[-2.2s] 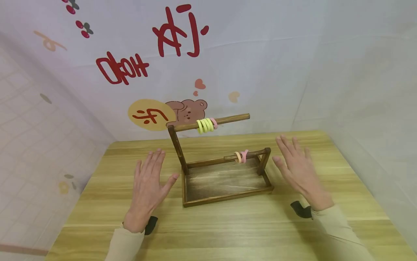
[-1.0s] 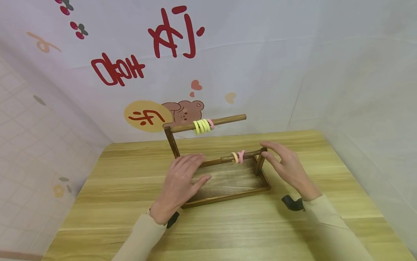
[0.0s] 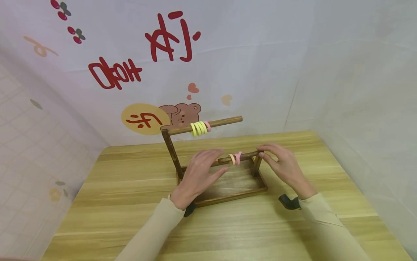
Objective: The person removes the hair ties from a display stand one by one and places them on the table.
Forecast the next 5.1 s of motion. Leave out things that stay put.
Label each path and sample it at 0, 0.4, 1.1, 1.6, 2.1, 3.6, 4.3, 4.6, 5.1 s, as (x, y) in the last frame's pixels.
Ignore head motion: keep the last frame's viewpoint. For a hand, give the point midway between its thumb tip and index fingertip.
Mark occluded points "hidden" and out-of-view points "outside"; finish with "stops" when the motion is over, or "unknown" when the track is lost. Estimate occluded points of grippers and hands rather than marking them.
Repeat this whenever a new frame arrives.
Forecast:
peach hair tie: (233, 159) (233, 159) (232, 157) (232, 157) (229, 157) (219, 161) (210, 165) (206, 169) (202, 179)
left hand: (227, 161) (233, 158) (235, 157) (235, 159) (232, 159) (222, 162) (214, 166) (210, 170) (205, 180)

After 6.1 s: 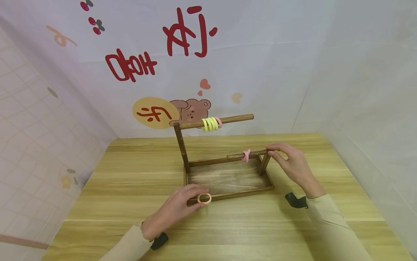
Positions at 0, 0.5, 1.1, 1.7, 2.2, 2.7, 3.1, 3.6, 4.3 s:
peach hair tie: (205, 199) (201, 208) (199, 215) stops
left hand: (207, 201) (203, 210) (201, 217) (203, 219) (219, 200) (235, 175) (242, 165) (251, 163) (252, 161)

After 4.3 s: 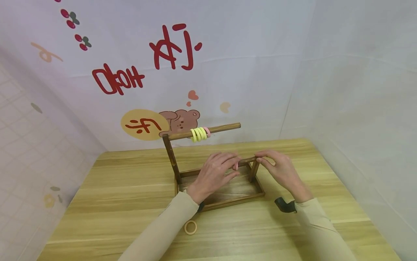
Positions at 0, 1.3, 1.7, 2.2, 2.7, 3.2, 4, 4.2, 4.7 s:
pink hair tie: (236, 166) (232, 166) (231, 166) (229, 167) (226, 167) (224, 166) (220, 167) (219, 167) (213, 168)
left hand: (241, 168) (235, 168) (234, 168) (231, 168) (228, 168) (226, 168) (222, 168) (221, 168) (216, 169)

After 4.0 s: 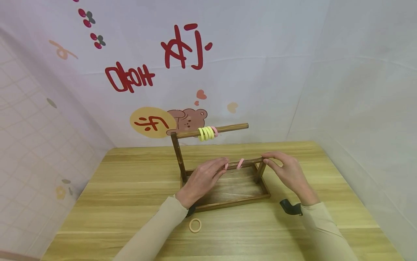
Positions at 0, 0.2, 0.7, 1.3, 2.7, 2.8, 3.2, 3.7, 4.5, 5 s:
pink hair tie: (226, 167) (225, 166) (220, 167) (212, 173) (211, 203) (211, 205) (211, 213) (213, 220) stops
left hand: (228, 167) (228, 167) (223, 168) (214, 175) (210, 207) (210, 209) (211, 217) (215, 223) (218, 224) (218, 225)

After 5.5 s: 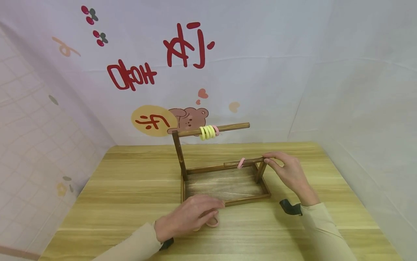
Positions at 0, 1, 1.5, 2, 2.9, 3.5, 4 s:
left hand: (222, 212) (232, 182) (237, 173) (242, 170) (246, 165) stops

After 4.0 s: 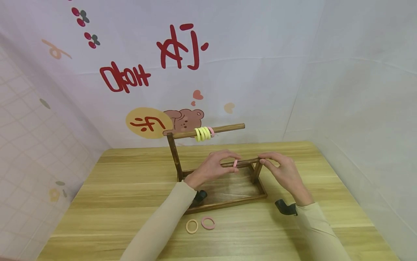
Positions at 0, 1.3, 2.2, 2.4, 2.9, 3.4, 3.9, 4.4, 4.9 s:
pink hair tie: (235, 164) (227, 162) (222, 165) (221, 165) (216, 168) (216, 175) (218, 184) (222, 194) (223, 203)
left hand: (241, 166) (230, 162) (226, 168) (225, 168) (221, 172) (221, 180) (223, 188) (227, 200) (228, 210)

